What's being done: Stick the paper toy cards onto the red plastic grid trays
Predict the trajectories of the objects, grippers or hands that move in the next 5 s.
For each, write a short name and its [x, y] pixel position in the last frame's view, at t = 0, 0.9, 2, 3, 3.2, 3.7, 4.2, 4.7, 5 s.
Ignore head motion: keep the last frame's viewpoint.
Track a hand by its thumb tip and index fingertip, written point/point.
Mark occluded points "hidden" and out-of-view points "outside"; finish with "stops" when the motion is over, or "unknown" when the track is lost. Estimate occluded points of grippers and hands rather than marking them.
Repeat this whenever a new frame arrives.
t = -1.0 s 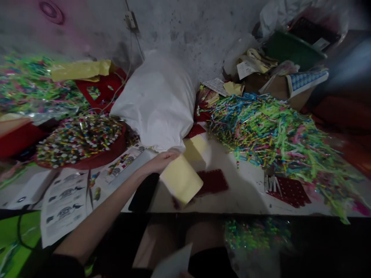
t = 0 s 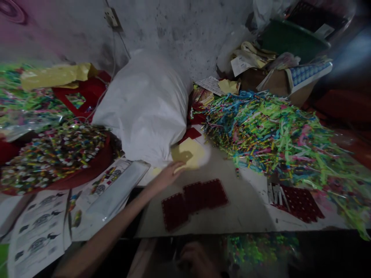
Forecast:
white printed toy card: hidden [211, 221] [217, 195] [216, 191] stops
left hand: [182, 169]/[186, 166] [209, 205]/[206, 206] [215, 177]/[210, 180] [214, 177]/[210, 178] stops
right hand: [187, 260]/[181, 259] [221, 230]/[225, 221] [229, 205]/[226, 197] unknown

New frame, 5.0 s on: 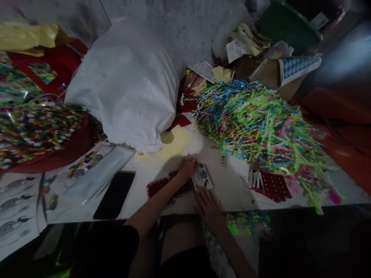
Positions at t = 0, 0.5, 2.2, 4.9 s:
white printed toy card: [202, 178] [204, 178] [142, 240] hidden
red plastic grid tray: [206, 178] [208, 177] [153, 237] [262, 181]
left hand: [200, 164]/[197, 165] [192, 163]/[191, 167] [110, 239]/[119, 245] [134, 233]/[134, 237]
right hand: [196, 207]/[195, 192] [217, 193]/[218, 183] [163, 228]/[162, 223] [266, 177]/[272, 178]

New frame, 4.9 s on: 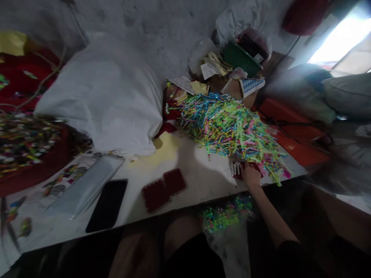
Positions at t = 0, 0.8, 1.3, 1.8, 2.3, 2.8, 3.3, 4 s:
yellow-backed sheet of toy cards: [72, 175] [72, 175] [72, 175] [70, 178] [68, 175] [67, 170] [42, 166] [124, 228]
white printed toy card: hidden hidden hidden hidden hidden [80, 156] [55, 151] [115, 195]
white printed toy card: hidden hidden hidden hidden hidden hidden [22, 171] [108, 243]
left hand: [139, 231]/[138, 235] [58, 200]/[57, 192] [44, 195]/[41, 187] [26, 192]/[20, 190] [22, 192]/[25, 189] [29, 186]/[37, 177] outside outside/[98, 266]
right hand: [242, 164]/[246, 165] [148, 210]/[147, 207] [173, 210]/[169, 209] [171, 211]/[169, 210] [172, 212]/[168, 209] [171, 213]/[170, 209] [172, 213]/[169, 209] [141, 220]/[142, 199]

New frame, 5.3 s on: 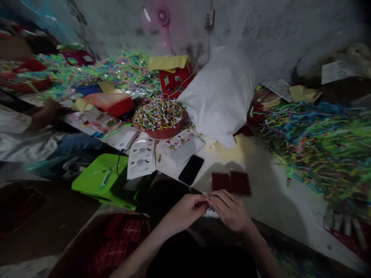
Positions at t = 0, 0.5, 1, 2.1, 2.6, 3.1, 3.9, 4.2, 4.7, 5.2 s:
yellow-backed sheet of toy cards: [212, 216] [211, 215] [211, 218] [178, 150] stops
white printed toy card: [212, 210] [211, 210] [212, 211] [293, 204] [247, 190] [244, 185] [242, 181] stops
left hand: [209, 205]/[216, 211] [208, 207]/[206, 218] [208, 206]/[209, 216] [187, 141]/[185, 138] [241, 183]/[236, 184] [239, 181]/[239, 177] [244, 168]/[242, 169] [242, 169]/[241, 169] stops
right hand: [210, 202]/[207, 201] [213, 199]/[210, 205] [213, 200]/[210, 202] [301, 197]/[297, 195] [238, 201]/[246, 192] [254, 199]/[257, 196] [249, 194]/[243, 188] [247, 192]/[242, 189] [248, 192]/[243, 189] [247, 191]/[245, 192]

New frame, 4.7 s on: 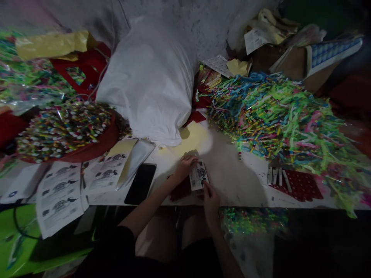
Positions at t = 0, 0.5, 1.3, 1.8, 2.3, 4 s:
red plastic grid tray: [201, 174] [201, 174] [201, 174] [203, 175] [205, 177] [189, 200]
left hand: [197, 162]/[197, 161] [197, 162]/[197, 161] [198, 163]/[196, 161] [199, 162]/[197, 160] [205, 179]/[202, 165] [181, 193]/[197, 182]
right hand: [205, 185]/[203, 182] [205, 185]/[204, 184] [201, 185]/[205, 186] [198, 187]/[206, 186] [209, 186]/[211, 191] [208, 188]/[195, 186]

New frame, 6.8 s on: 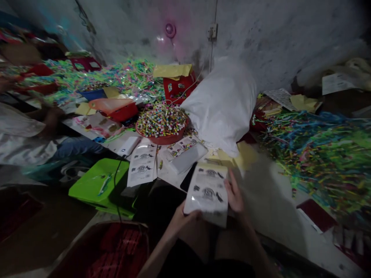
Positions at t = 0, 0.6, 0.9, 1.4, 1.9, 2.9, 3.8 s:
yellow-backed sheet of toy cards: [208, 192] [212, 210] [216, 203] [229, 199] [188, 184] [168, 162] [168, 162]
red plastic grid tray: [226, 188] [226, 188] [226, 188] [226, 188] [226, 188] [226, 188] [233, 191]
white printed toy card: [210, 175] [210, 207] [210, 207] [208, 208] [214, 209] [235, 203] [236, 182]
left hand: [201, 213]/[199, 203] [204, 214]/[208, 199] [211, 200]/[212, 200] [209, 195]/[204, 208] [187, 158]/[186, 164] [233, 195]/[230, 196] [239, 181]/[233, 179]
right hand: [225, 180]/[227, 170] [214, 198]/[209, 189] [214, 199]/[209, 195] [216, 210]/[208, 203] [233, 238]/[231, 241] [233, 210]/[248, 200] [231, 200]/[224, 202]

